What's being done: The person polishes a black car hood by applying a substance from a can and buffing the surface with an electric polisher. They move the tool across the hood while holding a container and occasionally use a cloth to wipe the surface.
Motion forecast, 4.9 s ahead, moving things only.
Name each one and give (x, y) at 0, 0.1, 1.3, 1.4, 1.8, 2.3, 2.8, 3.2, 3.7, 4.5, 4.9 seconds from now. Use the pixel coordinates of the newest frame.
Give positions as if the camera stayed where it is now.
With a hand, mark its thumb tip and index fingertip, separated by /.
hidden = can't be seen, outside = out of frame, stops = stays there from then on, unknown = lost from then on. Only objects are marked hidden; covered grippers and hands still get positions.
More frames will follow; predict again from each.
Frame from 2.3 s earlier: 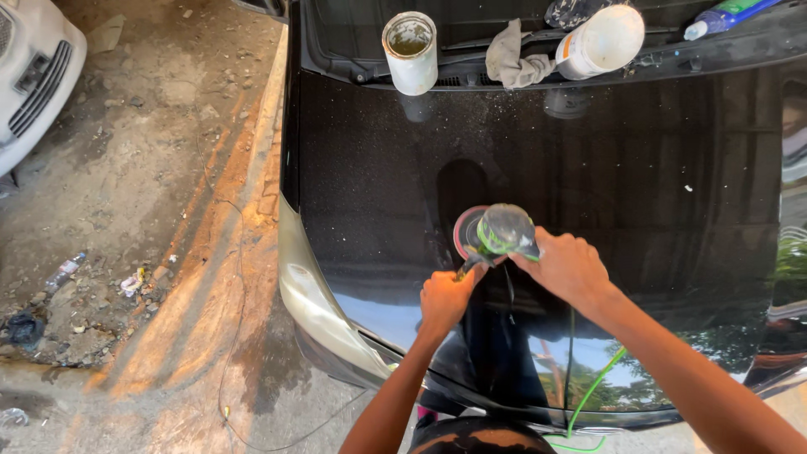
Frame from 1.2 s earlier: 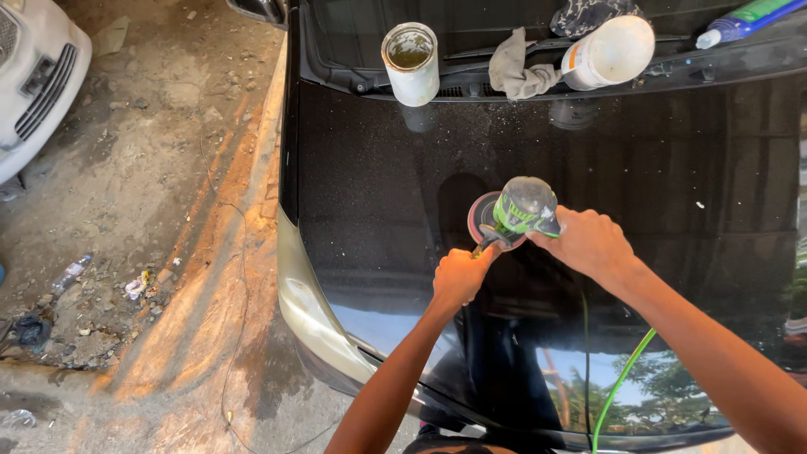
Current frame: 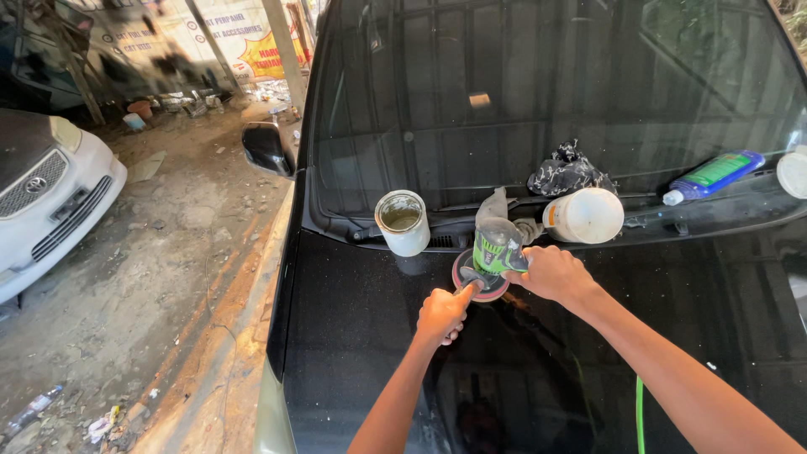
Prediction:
green electric polisher: (494, 252) (496, 248) (545, 317) (540, 288) (570, 253) (548, 259) (482, 249) (444, 253) (438, 284) (465, 370) (479, 400)
left hand: (483, 283)/(460, 318) (484, 280)/(463, 314) (533, 356)/(505, 395) (529, 326)/(503, 362) (559, 282)/(531, 315) (539, 290)/(511, 326) (474, 280)/(453, 318) (439, 285)/(424, 326) (432, 322)/(417, 365) (460, 418)/outside (478, 449)/outside
right hand: (503, 276)/(526, 256) (507, 273)/(528, 258) (559, 348)/(578, 334) (554, 317)/(572, 303) (581, 281)/(592, 269) (560, 287)/(575, 275) (496, 274)/(515, 261) (460, 276)/(479, 259) (456, 308)/(475, 291) (485, 397)/(500, 368) (502, 428)/(519, 402)

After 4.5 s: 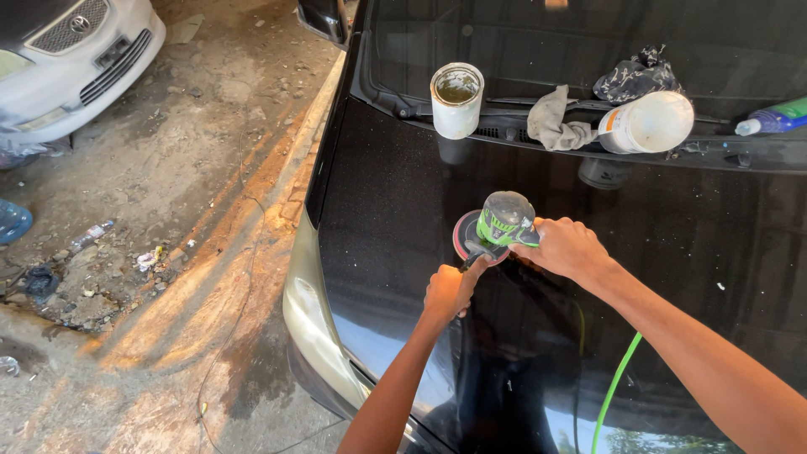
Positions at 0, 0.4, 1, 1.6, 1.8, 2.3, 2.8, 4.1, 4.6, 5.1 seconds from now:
green electric polisher: (501, 224) (509, 249) (530, 285) (580, 223) (596, 185) (627, 181) (605, 255) (584, 381) (568, 434) outside
left hand: (490, 256)/(467, 297) (500, 282)/(476, 323) (516, 320)/(490, 357) (566, 253)/(532, 287) (578, 216)/(543, 248) (608, 204)/(568, 233) (588, 285)/(544, 312) (565, 419)/(521, 430) outside outside
right hand: (513, 251)/(530, 233) (524, 274)/(541, 261) (543, 311)/(562, 298) (586, 253)/(615, 247) (599, 216)/(629, 212) (627, 210)/(653, 206) (607, 286)/(640, 286) (595, 414)/(620, 398) outside/(606, 447) outside

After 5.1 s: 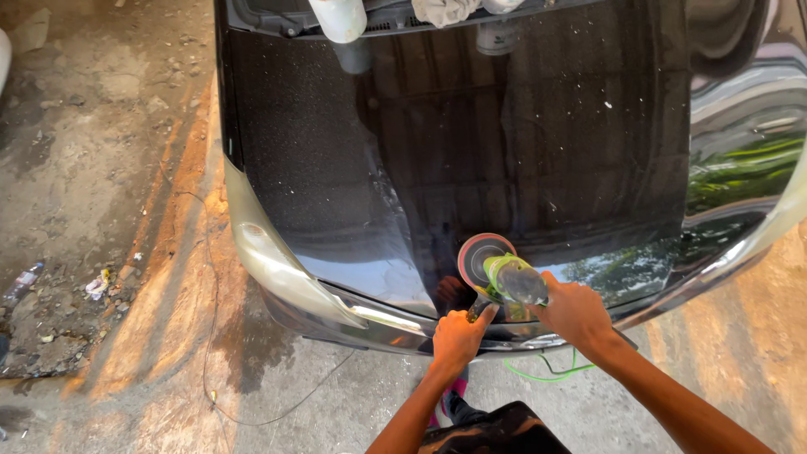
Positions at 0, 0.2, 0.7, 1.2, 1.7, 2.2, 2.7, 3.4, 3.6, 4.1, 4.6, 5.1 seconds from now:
green electric polisher: (509, 277) (514, 299) (483, 313) (456, 235) (444, 157) (436, 191) (439, 293) (503, 340) (536, 338) (501, 357) (477, 330) (439, 234)
left hand: (496, 308)/(472, 329) (500, 330)/(477, 349) (476, 348)/(461, 370) (451, 267)/(438, 306) (438, 187)/(422, 225) (431, 221)/(420, 261) (437, 325)/(433, 353) (485, 369)/(463, 379) (511, 363)/(483, 366) (480, 380)/(453, 385) (463, 363)/(447, 388) (434, 266)/(424, 306)
right hand: (525, 305)/(548, 285) (534, 327)/(551, 308) (512, 339)/(526, 320) (474, 251)/(498, 239) (459, 177)/(479, 164) (453, 208)/(474, 194) (463, 312)/(480, 293) (520, 368)/(534, 356) (543, 365)/(559, 357) (515, 386)/(525, 370) (498, 361)/(513, 343) (453, 253)/(479, 236)

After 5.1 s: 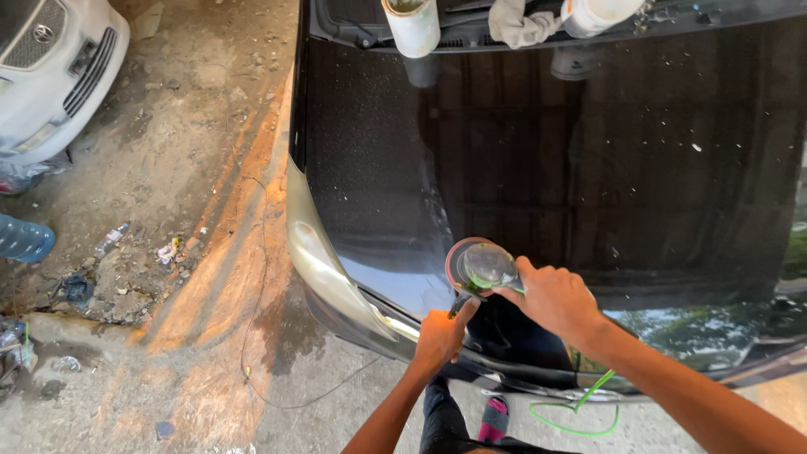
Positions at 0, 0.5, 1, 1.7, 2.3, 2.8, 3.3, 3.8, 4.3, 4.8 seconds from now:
green electric polisher: (484, 266) (463, 130) (445, 58) (433, 16) (432, 9) (436, 55) (461, 117) (496, 222) (498, 320) (504, 386)
left hand: (474, 299)/(458, 338) (452, 162)/(435, 197) (436, 90)/(420, 122) (424, 46)/(407, 79) (423, 41)/(406, 74) (429, 85)/(415, 119) (452, 148)/(436, 185) (485, 254)/(473, 292) (492, 355)/(478, 384) (495, 418)/(479, 433)
right hand: (496, 289)/(527, 274) (472, 152)/(501, 140) (455, 80)/(477, 70) (441, 41)/(462, 29) (442, 37)/(463, 25) (447, 76)/(468, 64) (472, 139)/(500, 126) (508, 241)/(539, 226) (524, 350)/(541, 328) (535, 417)/(546, 397)

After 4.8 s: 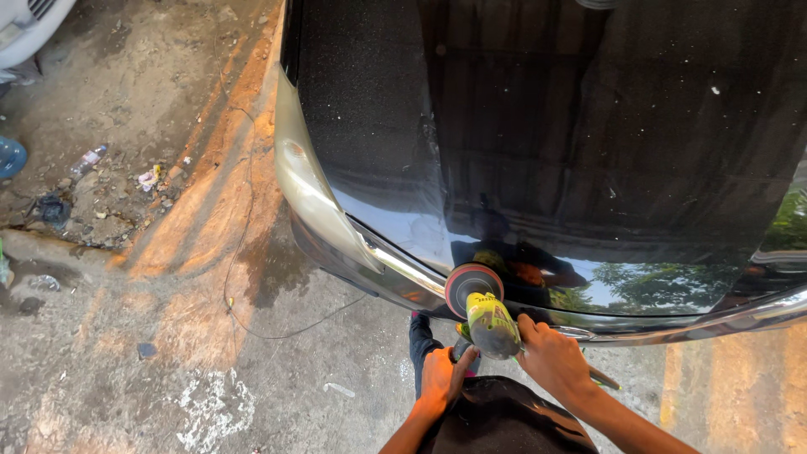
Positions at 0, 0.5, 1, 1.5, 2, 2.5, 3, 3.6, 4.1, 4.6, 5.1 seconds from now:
green electric polisher: (488, 319) (548, 331) (506, 324) (564, 287) (612, 144) outside outside outside (561, 87) (538, 10) outside
left hand: (476, 348)/(459, 363) (521, 351)/(489, 354) (477, 336)/(447, 337) (536, 315)/(503, 324) (588, 173)/(541, 201) (617, 15)/(575, 52) outside outside/(530, 31) (544, 116)/(513, 156) (518, 49)/(492, 86) outside/(473, 2)
right hand: (515, 348)/(528, 330) (559, 363)/(573, 354) (511, 355)/(531, 343) (565, 323)/(596, 316) (612, 172)/(639, 163) (638, 23)/(675, 21) outside (576, 2)/outside (564, 111)/(590, 96) (543, 42)/(574, 35) outside

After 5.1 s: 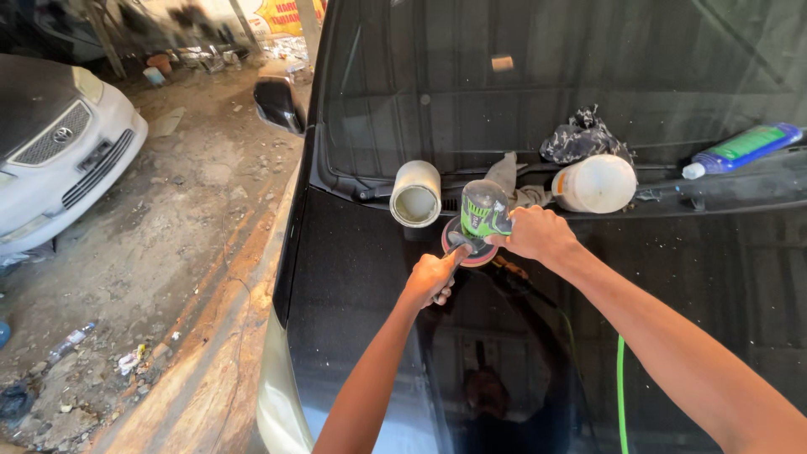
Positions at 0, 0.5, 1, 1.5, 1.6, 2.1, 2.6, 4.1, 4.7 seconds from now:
green electric polisher: (482, 217) (524, 214) (516, 266) (487, 367) (491, 375) outside outside (528, 225) (574, 260)
left hand: (469, 245)/(447, 276) (512, 245)/(487, 276) (504, 301)/(480, 332) (475, 413)/(456, 452) (479, 425)/outside outside outside (507, 252)/(482, 278) (553, 293)/(518, 321)
right hand: (490, 241)/(516, 224) (532, 241)/(560, 225) (526, 295)/(554, 278) (502, 396)/(533, 375) (505, 408)/(537, 386) outside outside (533, 251)/(567, 240) (579, 290)/(613, 279)

